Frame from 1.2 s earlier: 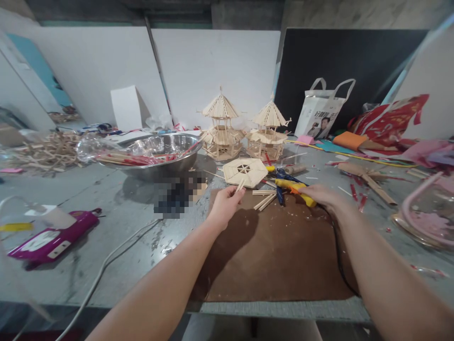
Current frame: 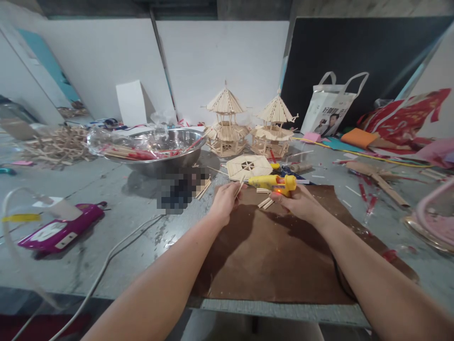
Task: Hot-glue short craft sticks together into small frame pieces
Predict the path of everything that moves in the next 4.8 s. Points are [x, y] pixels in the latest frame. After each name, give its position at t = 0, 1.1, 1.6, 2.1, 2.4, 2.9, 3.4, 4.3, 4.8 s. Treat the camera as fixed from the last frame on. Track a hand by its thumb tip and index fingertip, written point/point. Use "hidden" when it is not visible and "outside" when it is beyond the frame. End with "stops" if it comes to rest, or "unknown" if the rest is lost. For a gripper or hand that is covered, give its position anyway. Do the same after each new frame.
yellow hot glue gun: [277, 182] [278, 182] [301, 167] [302, 182] [302, 190] [314, 187] stops
glued craft stick frame piece: [240, 185] [241, 185] [243, 185] [249, 193] [253, 197] [257, 202] [264, 192] stops
left hand: [240, 183]/[247, 187] [242, 184]/[248, 188] [243, 185]/[248, 189] [251, 189]/[251, 194] [256, 193]/[253, 198] [262, 196]/[261, 204] [263, 197]/[263, 198] stops
right hand: [270, 195]/[271, 198] [271, 195]/[270, 194] [293, 173]/[291, 180] unknown

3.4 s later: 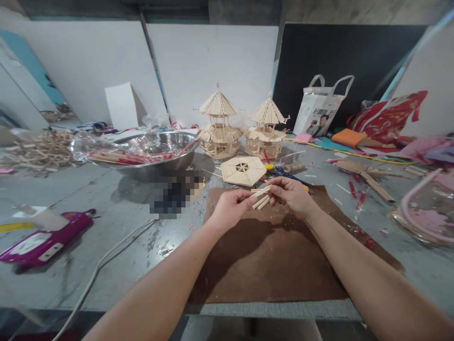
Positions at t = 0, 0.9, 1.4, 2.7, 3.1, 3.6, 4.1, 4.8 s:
left hand: [256, 199]/[257, 199] [255, 199]/[256, 202] [255, 199]/[256, 202] [255, 199]/[255, 194] [249, 193]/[248, 188] stops

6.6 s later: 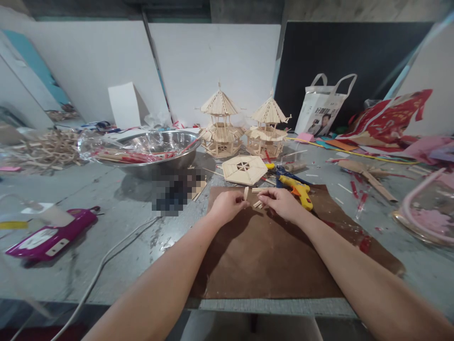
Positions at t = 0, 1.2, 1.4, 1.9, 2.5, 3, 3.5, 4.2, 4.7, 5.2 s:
glued craft stick frame piece: [246, 193] [247, 185] [244, 187] [239, 185] [239, 185] [239, 185] [239, 185] [231, 185] [231, 187] [239, 201]
pair of craft sticks: hidden hidden hidden hidden [205, 185] [205, 184] [207, 187] [220, 189] [221, 188] [223, 186]
left hand: [248, 204]/[246, 205] [242, 190]/[241, 192] [236, 186]/[235, 183] [208, 184]/[209, 180] [202, 194]/[204, 188] [200, 195]/[202, 191] [203, 194]/[201, 191] [215, 197]/[215, 198] [215, 196]/[215, 196] [220, 193]/[218, 195]
right hand: [260, 198]/[257, 198] [273, 180]/[274, 182] [278, 178]/[278, 179] [281, 178]/[282, 176] [276, 183]/[275, 183] [275, 185]/[273, 187] [272, 189]/[269, 189] [239, 185]/[238, 185] [237, 185]/[236, 185] [245, 199]/[246, 200]

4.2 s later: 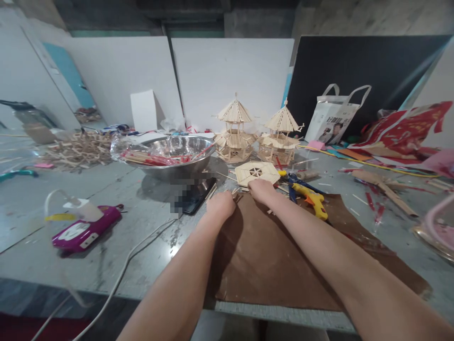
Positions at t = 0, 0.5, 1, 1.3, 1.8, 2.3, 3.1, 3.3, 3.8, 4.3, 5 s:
glued craft stick frame piece: [245, 189] [246, 191] [255, 205] [256, 205] [257, 204] [259, 204] [270, 202] stops
pair of craft sticks: [235, 192] [235, 191] [237, 189] [243, 190] [250, 193] [249, 193] [256, 187] [257, 190] [261, 195] [260, 206] [270, 210]
left hand: [230, 200]/[229, 201] [230, 199]/[229, 199] [235, 197]/[232, 199] [240, 197]/[238, 199] [246, 200]/[244, 202] [246, 199]/[244, 202] [260, 195]/[261, 198] [262, 197]/[262, 202] [269, 207]/[270, 214] [236, 191]/[234, 197] [234, 193]/[233, 191]
right hand: [253, 189]/[251, 190] [251, 190]/[249, 189] [259, 203]/[259, 204] [260, 204]/[259, 206] [261, 205]/[260, 208] [261, 205]/[260, 208] [263, 192]/[257, 190] [261, 195]/[257, 196] [263, 195]/[261, 198] [260, 197]/[262, 201] [274, 203]/[271, 206]

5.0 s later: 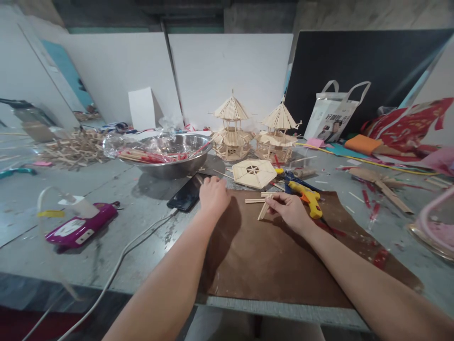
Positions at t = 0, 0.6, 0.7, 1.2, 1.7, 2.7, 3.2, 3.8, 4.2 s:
pair of craft sticks: [265, 208] [276, 198] [284, 194] [291, 187] [294, 207] [308, 206] [295, 207] [291, 202] [288, 202]
short craft stick: hidden [256, 192] [241, 187] [243, 188] [243, 196] [256, 199] stops
left hand: [229, 191]/[228, 189] [253, 199]/[251, 204] [241, 193]/[238, 197] [242, 191]/[240, 196] [241, 201]/[238, 204] [253, 204]/[249, 208] stops
right hand: [268, 201]/[266, 205] [279, 192]/[277, 195] [289, 184]/[288, 188] [299, 180]/[297, 180] [289, 193]/[289, 199] [299, 193]/[300, 200] [286, 194]/[286, 200] [283, 189]/[286, 196] [280, 192]/[281, 198]

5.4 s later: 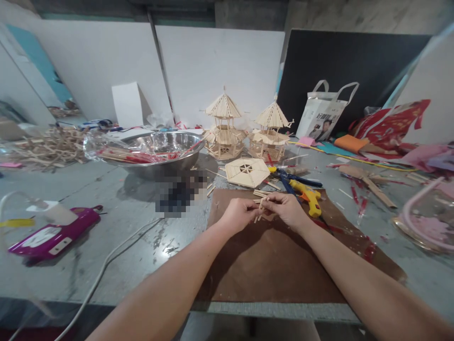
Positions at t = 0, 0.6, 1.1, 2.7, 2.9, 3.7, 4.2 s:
pair of craft sticks: [261, 207] [278, 175] [264, 154] [278, 130] [279, 165] [324, 203] [273, 214]
left hand: [263, 211]/[263, 215] [264, 217]/[263, 219] [322, 222]/[314, 194] outside/[432, 313] unknown
right hand: [263, 204]/[262, 207] [281, 167]/[280, 171] [271, 145]/[273, 151] [288, 118]/[287, 125] [285, 157]/[286, 159] [327, 196]/[329, 198] [278, 202]/[278, 205]

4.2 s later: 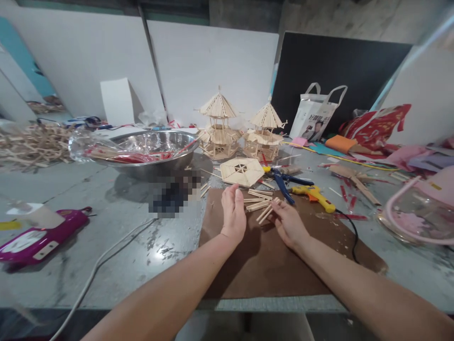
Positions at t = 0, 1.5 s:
pair of craft sticks: [267, 213] [255, 201]
left hand: [237, 193]/[239, 186] [263, 216]/[266, 216]
right hand: [272, 202]/[272, 204] [260, 208]/[258, 210]

